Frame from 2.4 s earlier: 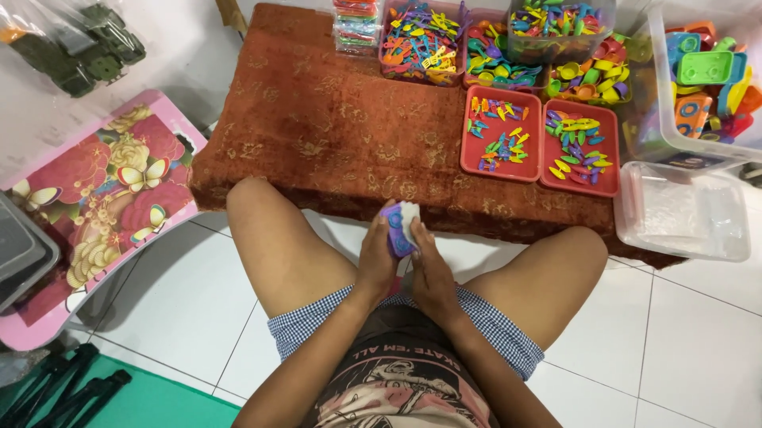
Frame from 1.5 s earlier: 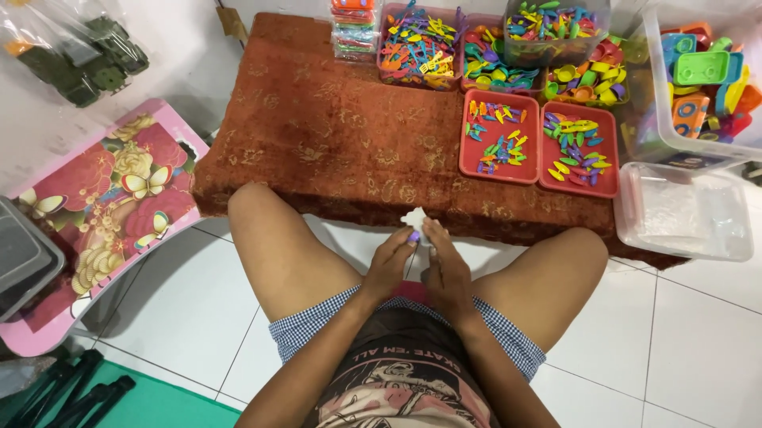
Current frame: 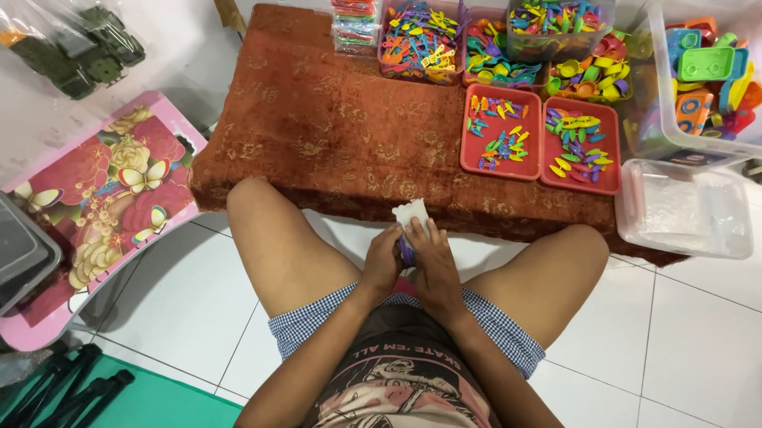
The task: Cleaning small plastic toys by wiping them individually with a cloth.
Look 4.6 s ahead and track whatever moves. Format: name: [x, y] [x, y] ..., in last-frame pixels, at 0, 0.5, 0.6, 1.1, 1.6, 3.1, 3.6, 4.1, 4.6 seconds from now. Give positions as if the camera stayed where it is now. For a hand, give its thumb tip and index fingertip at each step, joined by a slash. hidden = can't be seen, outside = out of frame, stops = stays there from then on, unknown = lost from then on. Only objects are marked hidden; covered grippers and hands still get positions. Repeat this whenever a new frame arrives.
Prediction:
purple plastic toy stove: [406, 250] [406, 238] [406, 240] [392, 225] [388, 222] [420, 239] [409, 249] [402, 245] [408, 247]
small lilac and white cloth: [411, 216] [417, 223] [417, 222] [405, 222] [413, 238] [420, 219] [434, 244] [438, 242] [422, 233]
left hand: [398, 229]/[412, 231] [401, 226]/[417, 218] [400, 229]/[415, 220] [404, 232]/[403, 219] [398, 223]/[392, 208] [421, 238]/[423, 223] [431, 243]/[413, 226] [406, 230]/[401, 218] [406, 233]/[412, 219]
right hand: [419, 252]/[405, 228] [427, 244]/[414, 228] [428, 240]/[415, 225] [411, 255]/[395, 235] [428, 254]/[415, 236] [437, 238]/[428, 213] [429, 243]/[435, 251] [434, 240]/[436, 240] [417, 252]/[412, 231]

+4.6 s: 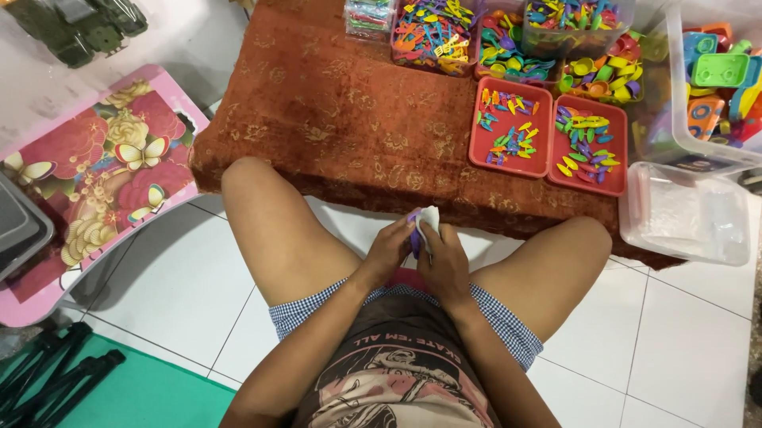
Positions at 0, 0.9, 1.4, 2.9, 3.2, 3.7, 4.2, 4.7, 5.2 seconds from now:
purple plastic toy stove: [414, 238] [412, 234] [406, 222] [409, 237] [415, 248] [408, 241] [414, 247] [420, 248] [421, 252]
small lilac and white cloth: [429, 225] [428, 227] [416, 235] [433, 229] [427, 232] [428, 243] [428, 243] [437, 241] [435, 231]
left hand: [413, 224]/[419, 210] [409, 219]/[412, 203] [397, 211]/[404, 193] [405, 221]/[421, 207] [414, 224]/[431, 211] [409, 219]/[424, 206] [414, 223]/[427, 210] [421, 222]/[432, 214] [423, 225]/[434, 220]
right hand: [423, 244]/[420, 222] [428, 242]/[420, 232] [410, 252]/[402, 241] [426, 240]/[433, 230] [428, 235]/[420, 228] [431, 240]/[435, 222] [425, 236]/[420, 224] [433, 236]/[431, 229] [434, 233]/[429, 230]

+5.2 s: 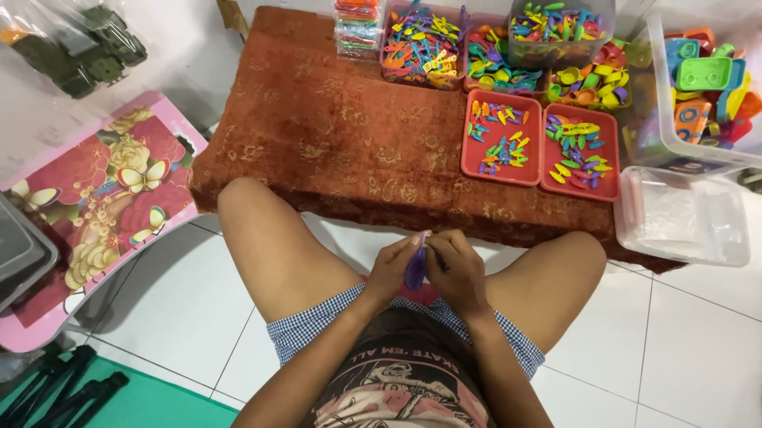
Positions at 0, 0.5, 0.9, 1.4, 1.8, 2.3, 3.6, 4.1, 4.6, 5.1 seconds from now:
purple plastic toy stove: [416, 265] [414, 262] [417, 261] [417, 259] [419, 257] [417, 256] [409, 243] [407, 242] [408, 237] [400, 238]
small lilac and white cloth: [429, 244] [428, 244] [436, 251] [436, 250] [439, 250] [433, 252] [428, 250] [423, 256] [416, 259] [407, 252]
left hand: [417, 238]/[428, 233] [415, 240]/[423, 226] [419, 242]/[428, 224] [419, 244]/[427, 222] [416, 241]/[423, 220] [413, 241]/[420, 219] [400, 234]/[408, 209] [398, 235]/[406, 209] [395, 232]/[405, 209] [382, 226]/[393, 204]
right hand: [428, 246]/[422, 243] [425, 247]/[423, 242] [430, 248]/[432, 242] [430, 246]/[431, 241] [431, 244]/[433, 240] [426, 245]/[430, 241] [421, 248]/[428, 242] [415, 257]/[414, 250] [407, 257]/[405, 248] [397, 273]/[409, 233]

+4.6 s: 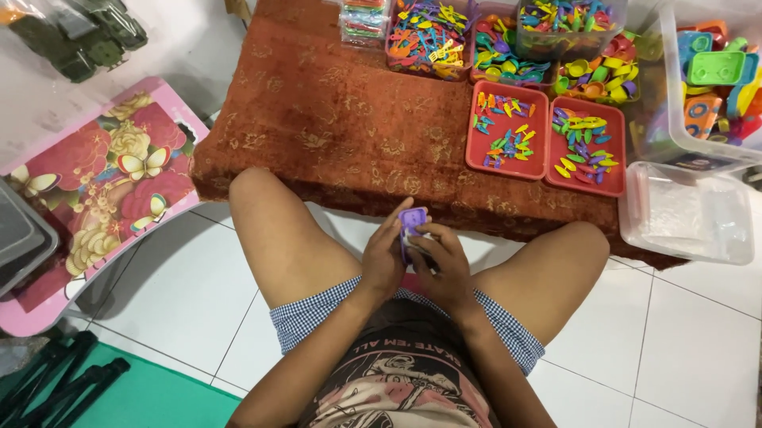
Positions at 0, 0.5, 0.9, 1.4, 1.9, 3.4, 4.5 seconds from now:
purple plastic toy stove: [412, 228] [403, 229] [403, 227] [395, 242] [415, 259] [409, 233] [399, 238]
small lilac and white cloth: [419, 251] [410, 244] [421, 250] [438, 240] [448, 257] [410, 249] [404, 256]
left hand: [398, 223]/[409, 200] [386, 217]/[397, 195] [388, 216]/[394, 196] [386, 223]/[401, 212] [416, 232]/[427, 234] [397, 220]/[416, 208] [391, 214]/[411, 202]
right hand: [410, 249]/[408, 239] [399, 265]/[413, 225] [428, 246]/[420, 239] [460, 228]/[456, 230] [447, 244]/[458, 254] [406, 252]/[401, 247] [405, 255]/[398, 248]

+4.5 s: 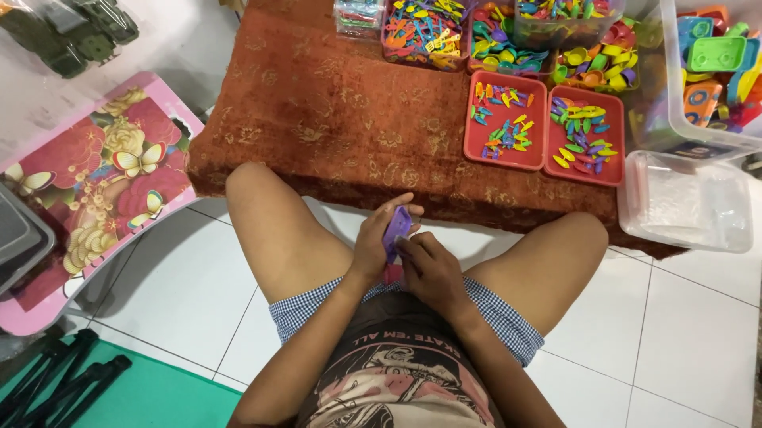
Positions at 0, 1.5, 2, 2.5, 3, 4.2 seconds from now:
small lilac and white cloth: [401, 250] [399, 267] [409, 245] [410, 249] [403, 254] [416, 249]
left hand: [387, 207]/[408, 195] [369, 202]/[400, 193] [366, 201]/[405, 196] [370, 203]/[399, 196] [382, 205]/[393, 191] [372, 203]/[392, 189]
right hand: [402, 249]/[395, 241] [400, 252]/[389, 248] [407, 236]/[405, 231] [411, 241]/[404, 235] [396, 253]/[393, 246] [427, 234]/[423, 229]

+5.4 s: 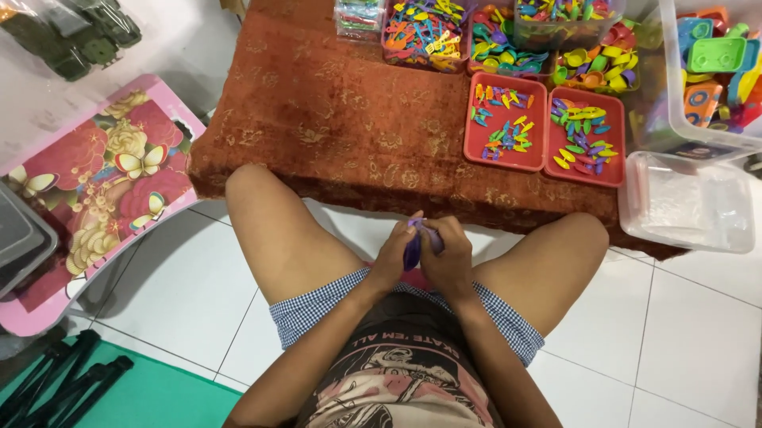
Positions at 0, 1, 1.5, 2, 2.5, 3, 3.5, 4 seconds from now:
purple plastic toy stove: [412, 248] [410, 246] [413, 248] [406, 239] [402, 235] [400, 232] [406, 238] [400, 243]
small lilac and white cloth: [430, 237] [423, 234] [424, 233] [430, 233] [427, 239] [417, 250] stops
left hand: [413, 230]/[423, 214] [411, 227]/[428, 212] [412, 224]/[426, 214] [407, 218]/[419, 211] [396, 219]/[408, 205] [390, 218]/[407, 204] [402, 224]/[425, 213] [397, 224]/[417, 211]
right hand: [421, 232]/[420, 226] [420, 231]/[413, 226] [422, 233]/[415, 227] [426, 231]/[419, 224] [421, 237]/[419, 231] [402, 247]/[399, 245] [405, 239]/[403, 236] [405, 236]/[402, 229]

